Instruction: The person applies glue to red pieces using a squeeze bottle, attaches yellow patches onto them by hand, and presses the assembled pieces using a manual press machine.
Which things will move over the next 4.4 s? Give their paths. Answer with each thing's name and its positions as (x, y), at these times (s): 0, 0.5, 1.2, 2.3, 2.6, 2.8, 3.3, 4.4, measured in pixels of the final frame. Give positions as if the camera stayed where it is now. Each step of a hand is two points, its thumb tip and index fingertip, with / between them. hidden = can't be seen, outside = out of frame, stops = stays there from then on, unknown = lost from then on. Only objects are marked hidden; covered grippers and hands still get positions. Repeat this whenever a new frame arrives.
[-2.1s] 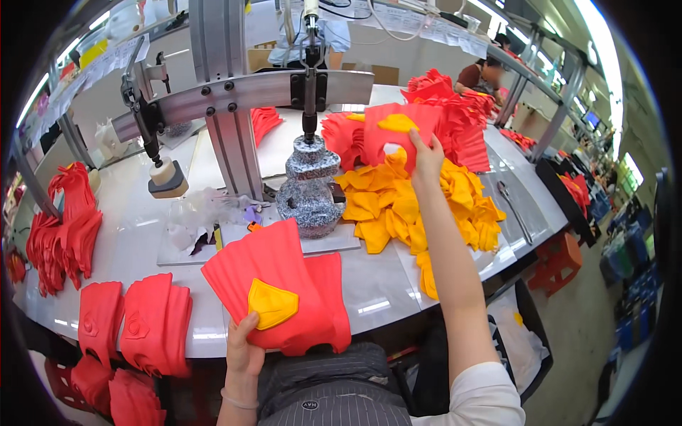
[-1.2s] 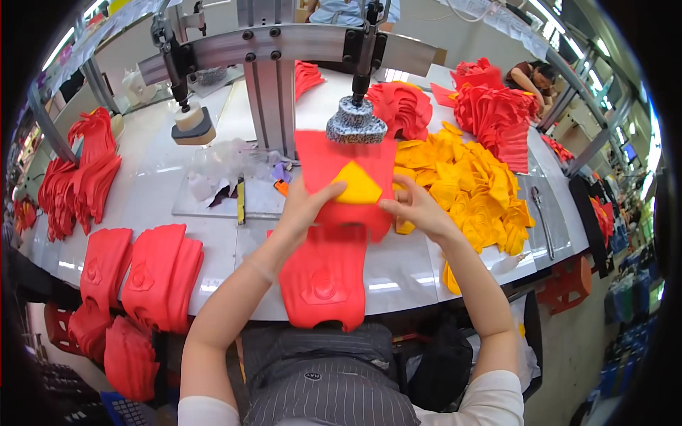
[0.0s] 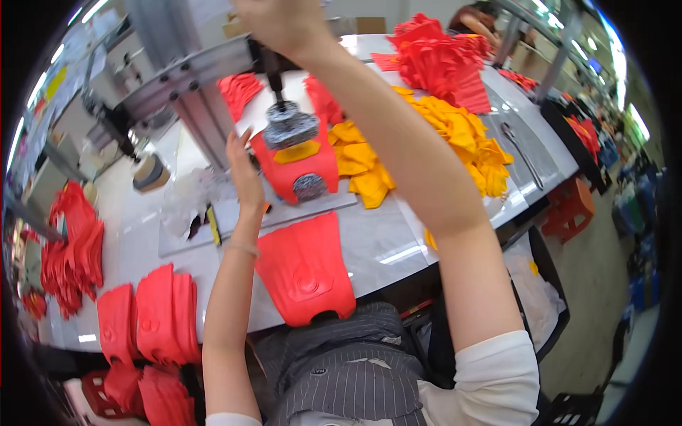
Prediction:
white glue squeeze bottle: hidden hidden (503, 209) (378, 250) (358, 251) (348, 265) (346, 270) (340, 249)
press lever with white handle: (266, 21) (274, 68) (276, 98) stops
speckled press head: (290, 128) (283, 148) (292, 144) stops
left hand: (236, 145)/(241, 134) (251, 135)/(262, 128) (302, 322)/(264, 289) (301, 303)/(304, 293) stops
right hand: outside (265, 125)/(260, 110) (500, 211)/(513, 199) (366, 256)/(366, 242) (342, 264)/(346, 249) (329, 278)/(336, 258) (325, 286)/(335, 267) (328, 256)/(338, 248)

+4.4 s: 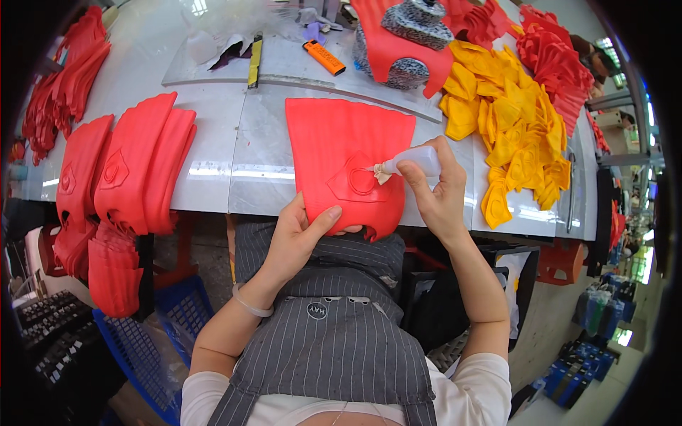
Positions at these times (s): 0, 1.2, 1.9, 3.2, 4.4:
red cape piece: (351, 163) (361, 163) (354, 170) (348, 165) (364, 155)
yellow shield patch: (494, 208) (498, 200) (461, 169) stops
white glue squeeze bottle: (413, 163) (537, 215) stops
left hand: (338, 207)/(342, 190) (305, 185)/(329, 181) (322, 201)/(338, 187) (336, 210)/(346, 194) (337, 224)/(343, 202)
right hand: (401, 164)/(415, 161) (488, 194)/(505, 192) (524, 178)/(535, 171) (403, 200)/(417, 178) (386, 224)/(403, 165)

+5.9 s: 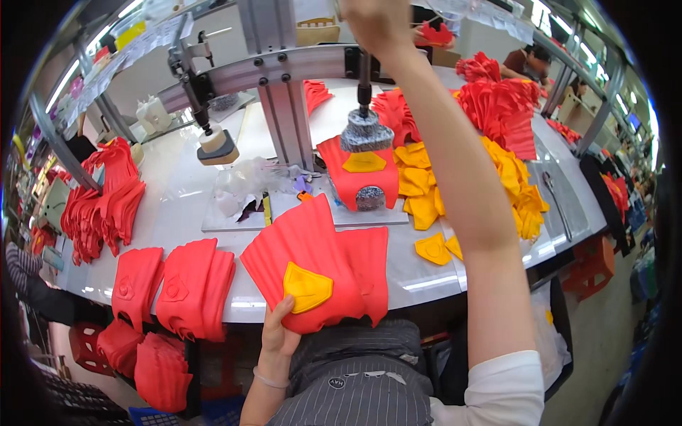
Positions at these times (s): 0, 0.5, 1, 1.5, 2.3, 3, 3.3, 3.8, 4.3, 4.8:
red cape piece with yellow patch: (360, 170) (360, 170) (400, 129) (401, 97) stops
red cape piece: (302, 262) (294, 251) (301, 239) (307, 226) (361, 169) (359, 177) stops
red cape piece: (364, 272) (364, 272) (364, 272) (364, 272) (364, 272) (364, 272) (364, 272) (364, 272) (360, 271) (352, 284)
yellow shield patch: (307, 288) (301, 277) (301, 266) (312, 244) (366, 162) (363, 163) hidden hidden hidden hidden
white glue squeeze bottle: hidden hidden hidden hidden hidden hidden hidden hidden (521, 248) (480, 260)
press lever with white handle: (357, 9) (361, 0) (361, 0) (361, 0) (361, 0) outside (366, 98) (366, 122) stops
speckled press head: (367, 133) (364, 132) (364, 132) (364, 132) (364, 132) (364, 129) (351, 156) (361, 156) stops
left hand: (291, 300)/(290, 275) (284, 289)/(281, 263) (285, 277)/(281, 254) (294, 251)/(284, 229) (353, 160)/(337, 149) (315, 147)/(309, 137) (313, 133)/(340, 140) (326, 286)/(297, 247) (346, 314)/(303, 278) (340, 331)/(333, 316)
right hand: outside (388, 165)/(405, 156) (416, 122)/(426, 121) (420, 95)/(434, 90) (380, 174)/(391, 165) outside (348, 107)/(348, 83) (450, 175)/(449, 159) (518, 249)/(527, 240) (485, 265)/(481, 252)

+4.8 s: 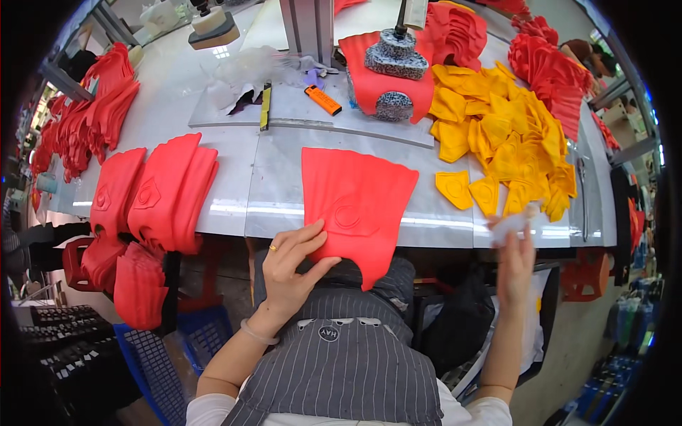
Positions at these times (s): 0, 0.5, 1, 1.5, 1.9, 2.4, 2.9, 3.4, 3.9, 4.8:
red cape piece: (354, 211) (352, 199) (345, 197) (341, 198) (339, 199) (340, 198) (342, 198) (358, 209) (363, 205) (338, 206)
yellow shield patch: (485, 195) (485, 195) (485, 195) (485, 195) (485, 195) (485, 195) (485, 195) (485, 195) (485, 195) (359, 224)
white glue squeeze bottle: (511, 225) (411, 228) (440, 206) (403, 218) (401, 220) (398, 193) (410, 195) (562, 196) (544, 224) (544, 224)
left hand: (328, 261)/(323, 243) (325, 235)/(327, 208) (346, 243)/(340, 220) (345, 243)/(340, 220) (346, 244)/(340, 220) (346, 242)/(342, 220) (346, 242)/(341, 220) (328, 247)/(331, 224) (336, 245)/(338, 222) (335, 256)/(342, 228)
right hand: (511, 231)/(508, 213) (414, 231)/(404, 215) (440, 204)/(438, 200) (385, 222)/(400, 213) (386, 225)/(399, 215) (387, 196)/(398, 190) (398, 197)/(412, 196) (556, 196)/(566, 191) (510, 212)/(525, 202) (373, 222)/(371, 207)

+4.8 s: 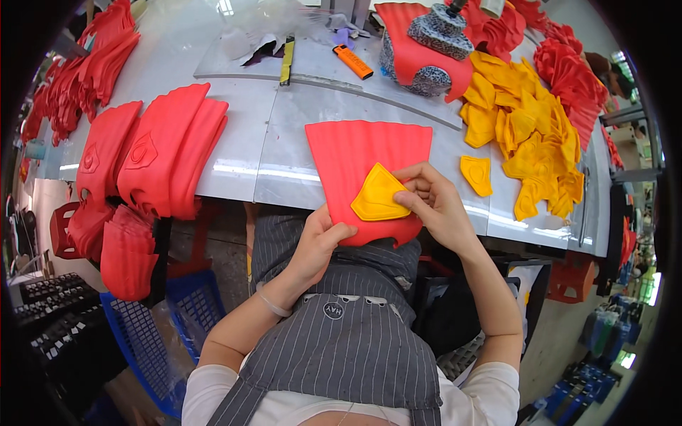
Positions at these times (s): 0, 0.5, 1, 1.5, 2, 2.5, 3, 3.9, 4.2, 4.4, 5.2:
red cape piece: (426, 56) (426, 56) (426, 56) (426, 56) (426, 56) (426, 56) (426, 56) (504, 51) (509, 4) stops
red cape piece: (369, 176) (368, 178) (383, 161) (385, 158) (381, 157) (370, 155) (355, 150) (333, 124) (356, 118) (358, 118) (432, 54)
yellow shield patch: hidden hidden hidden hidden hidden hidden (450, 41) (495, 47) (499, 31) (501, 23) outside
yellow shield patch: (380, 196) (381, 200) (385, 206) (377, 214) (384, 201) (376, 198) (358, 184) (332, 156) (352, 149) (353, 149) (433, 63)
speckled press head: (440, 32) (440, 32) (440, 32) (440, 32) (440, 32) (440, 32) (476, 12) (461, 8) stops
left hand: (353, 228)/(361, 199) (358, 210)/(366, 195) (350, 213)/(354, 195) (339, 216)/(353, 194) (349, 214)/(352, 195) (353, 209)/(356, 185) (334, 199)/(338, 172) (312, 171)/(310, 138) (331, 156)/(324, 120) (334, 157)/(323, 117) (429, 64)/(410, 40)
right hand: (399, 196)/(396, 180) (408, 198)/(415, 177) (412, 222)/(414, 183) (408, 241)/(410, 190) (411, 221)/(418, 177) (397, 210)/(410, 164) unknown

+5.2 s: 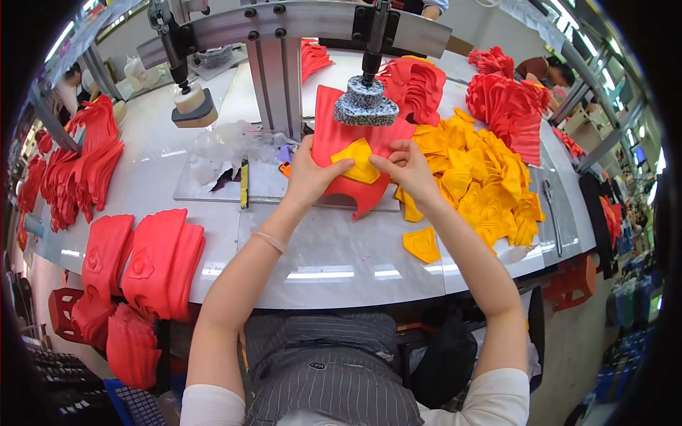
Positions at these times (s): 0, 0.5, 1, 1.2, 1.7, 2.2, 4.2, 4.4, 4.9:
yellow shield patch: (358, 162) (364, 138) (357, 137) (364, 139) (363, 138) (361, 140) stops
left hand: (354, 164)/(336, 145) (350, 137)/(321, 121) (350, 139)/(325, 127) (356, 141)/(326, 127) (350, 137)/(329, 127) (323, 183)/(301, 157) (340, 170)/(338, 160) (375, 188)/(366, 192) (407, 396)/(373, 404)
right hand: (374, 163)/(383, 155) (375, 167)/(400, 145) (371, 167)/(391, 146) (374, 168)/(398, 145) (355, 163)/(390, 133) (355, 167)/(387, 140) (433, 125)/(441, 112) (443, 65)/(450, 57) outside

